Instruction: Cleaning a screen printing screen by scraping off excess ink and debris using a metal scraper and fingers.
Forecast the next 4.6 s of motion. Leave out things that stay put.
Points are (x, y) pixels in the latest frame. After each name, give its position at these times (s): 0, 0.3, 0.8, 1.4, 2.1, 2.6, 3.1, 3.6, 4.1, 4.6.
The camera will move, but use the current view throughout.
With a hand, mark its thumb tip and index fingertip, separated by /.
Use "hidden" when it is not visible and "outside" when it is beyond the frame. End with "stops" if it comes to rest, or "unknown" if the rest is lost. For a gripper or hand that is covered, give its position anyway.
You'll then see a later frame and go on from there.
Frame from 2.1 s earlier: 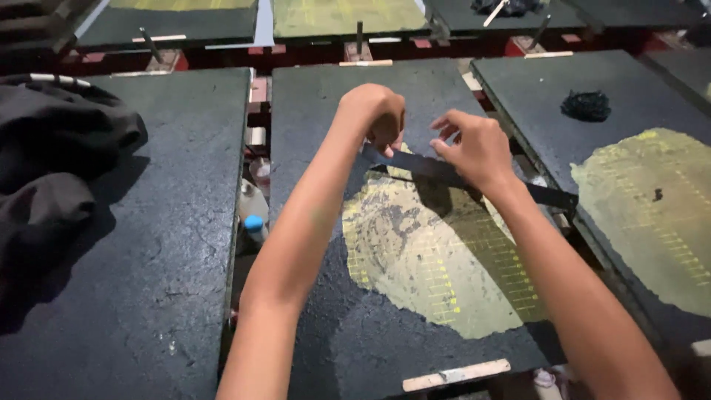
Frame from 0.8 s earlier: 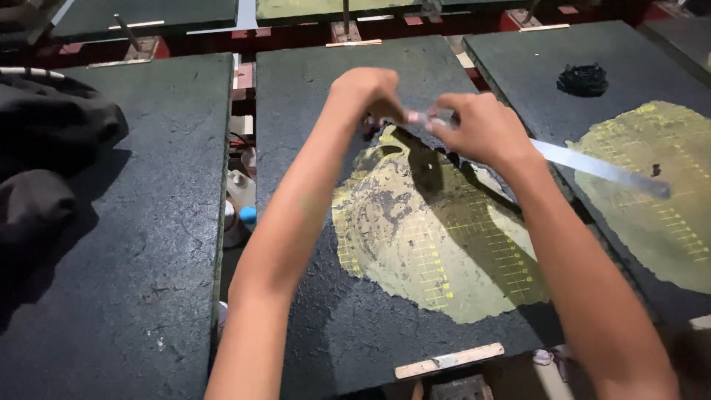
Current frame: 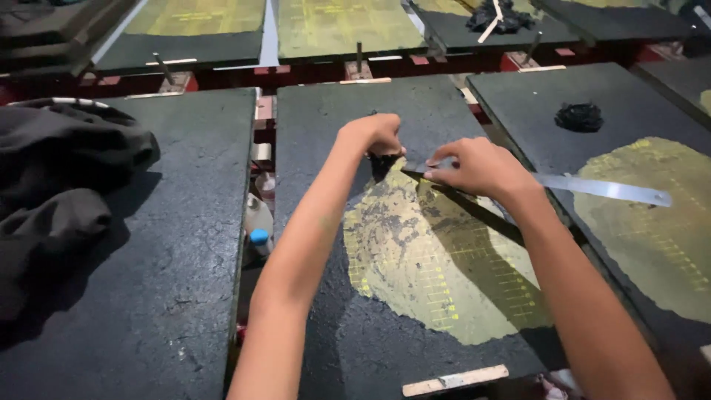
long steel ruler: (542, 181) (543, 179) (531, 162) (525, 170) (529, 173) (530, 165) (515, 159) (499, 159) (498, 160) (494, 162)
left hand: (396, 150)/(386, 150) (396, 153)/(379, 152) (400, 160)/(376, 151) (390, 155)/(388, 152) (385, 154)/(376, 157) (404, 158)/(381, 154) (396, 153)/(385, 129) (395, 151)/(380, 139) (391, 150)/(380, 136) (389, 148)/(377, 134)
right hand: (430, 179)/(434, 171) (430, 177)/(433, 169) (438, 178)/(433, 162) (431, 176)/(431, 167) (430, 177)/(433, 167) (430, 178)/(431, 165) (424, 172)/(423, 159) (418, 172)/(413, 163) (424, 161)/(418, 156) (424, 167)/(411, 163)

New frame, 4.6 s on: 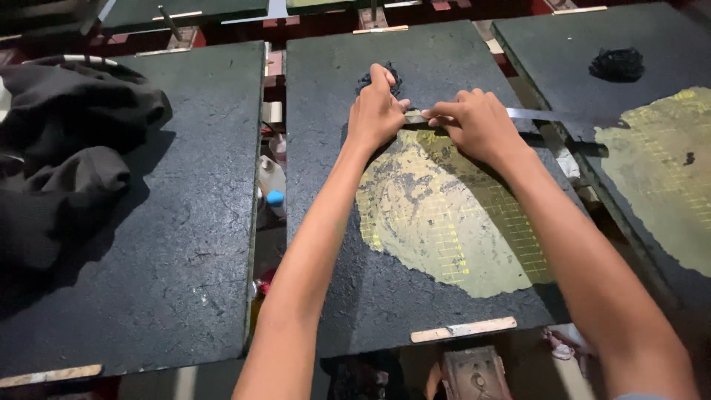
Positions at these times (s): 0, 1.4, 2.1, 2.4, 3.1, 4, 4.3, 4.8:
long steel ruler: (517, 113) (517, 118) (523, 125) (533, 119) (552, 121) (537, 123) (526, 118) (524, 117)
left hand: (404, 102)/(391, 86) (404, 96)/(388, 82) (401, 94)/(390, 84) (402, 67)/(394, 86) (415, 102)/(398, 102) (408, 99)/(397, 108) (411, 98)/(400, 108) (380, 67)/(376, 80)
right hand: (440, 121)/(427, 116) (438, 119)/(426, 112) (438, 114)/(428, 109) (442, 110)/(440, 108) (471, 86)/(466, 84) (445, 124)/(443, 114) (431, 123)/(433, 118) (433, 110)/(429, 107)

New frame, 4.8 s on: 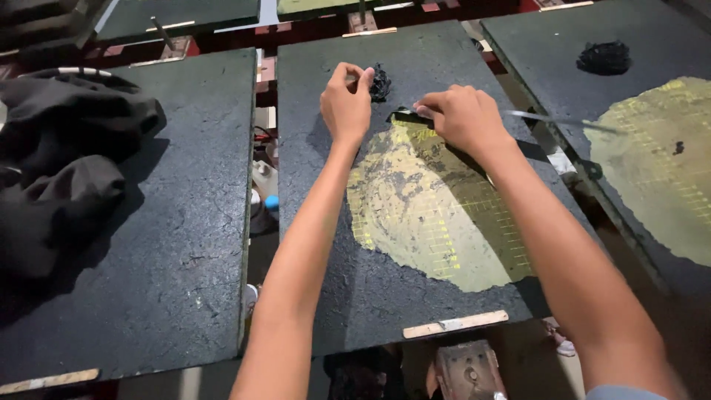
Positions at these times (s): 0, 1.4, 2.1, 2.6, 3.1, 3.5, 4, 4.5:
long steel ruler: (512, 113) (569, 119) (568, 128) (564, 131) (561, 129) (561, 131) (563, 133) (567, 133)
left hand: (368, 69)/(364, 82) (387, 73)/(376, 73) (365, 60)/(359, 90) (375, 71)/(378, 69) (369, 82)/(368, 72) (370, 77)/(371, 81) (385, 93)/(389, 57) (373, 91)/(383, 54)
right hand: (422, 109)/(419, 107) (472, 97)/(468, 94) (470, 107)/(466, 107) (469, 108)/(466, 107) stops

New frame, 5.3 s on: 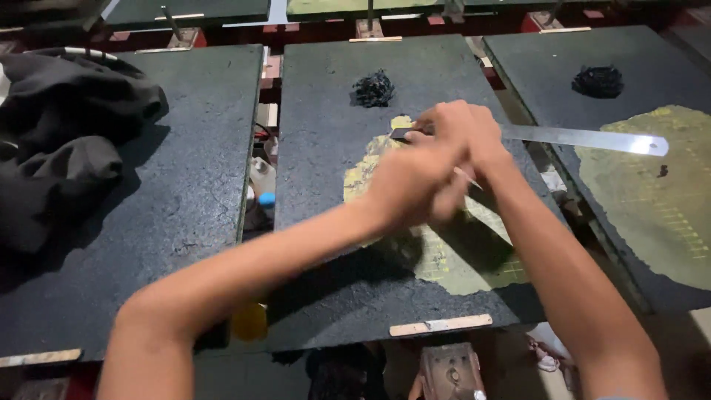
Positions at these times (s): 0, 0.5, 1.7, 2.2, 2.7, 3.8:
long steel ruler: (530, 133) (513, 151) (501, 160) (516, 137) (510, 132) (508, 149)
left hand: (462, 182)/(460, 162) (464, 236)/(442, 235) (461, 242)/(448, 237) (462, 238)/(446, 234) (459, 239)/(448, 234) (465, 237)/(440, 237)
right hand: (423, 133)/(431, 131) (404, 132)/(411, 130) (404, 143)/(407, 140) (402, 125)/(406, 114) (398, 133)/(398, 133) (395, 128)/(396, 124)

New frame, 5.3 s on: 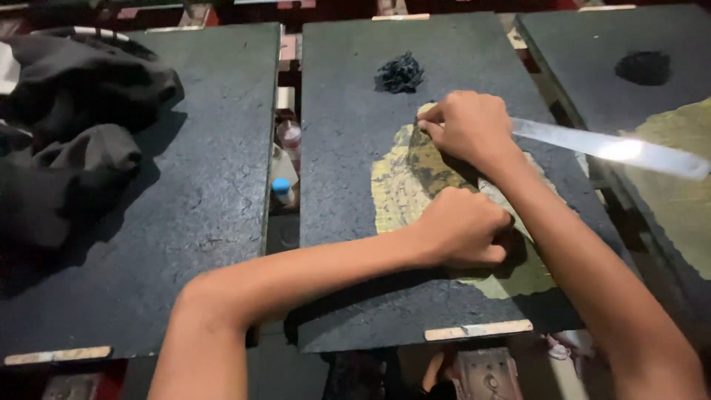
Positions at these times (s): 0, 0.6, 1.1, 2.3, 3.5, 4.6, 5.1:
long steel ruler: (561, 137) (536, 155) (551, 139) (625, 128) (626, 139) (632, 140) (633, 139)
left hand: (495, 251)/(489, 235) (500, 249)/(484, 237) (498, 245)/(487, 237) (420, 133)/(412, 130) (427, 123)/(401, 123) (425, 110)/(405, 111) (424, 100)/(403, 104)
right hand: (428, 127)/(427, 125) (422, 127)/(421, 123) (427, 124)/(429, 120) (482, 74)/(485, 68) (478, 98)/(484, 93) (476, 116)/(474, 113) (465, 112)/(468, 114)

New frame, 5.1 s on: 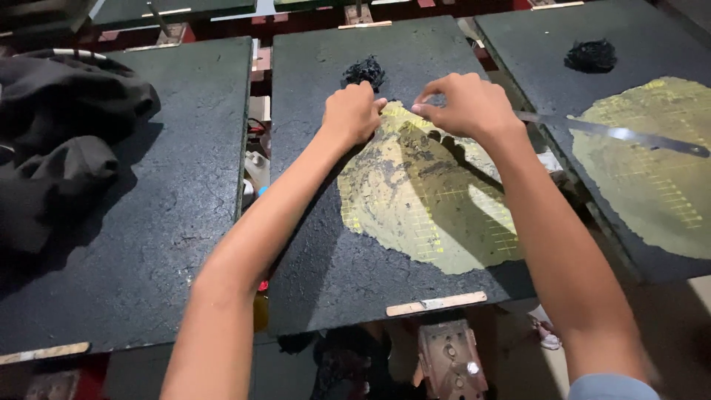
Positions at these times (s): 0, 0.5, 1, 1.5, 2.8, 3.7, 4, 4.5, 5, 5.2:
left hand: (384, 101)/(366, 107) (383, 106)/(368, 107) (385, 109)/(362, 114) (386, 111)/(366, 114) (385, 110)/(368, 114) (384, 96)/(369, 100) (394, 106)/(373, 103) (387, 107)/(372, 95) (380, 97)/(373, 87) (376, 65)/(373, 85)
right hand: (413, 108)/(419, 110) (418, 116)/(419, 115) (418, 115)/(420, 114) (417, 121)/(420, 119) (419, 123)/(420, 122) (419, 121)/(419, 120) (421, 122)/(421, 123) (424, 124)/(425, 126) (419, 122)/(425, 121) (421, 122)/(425, 119)

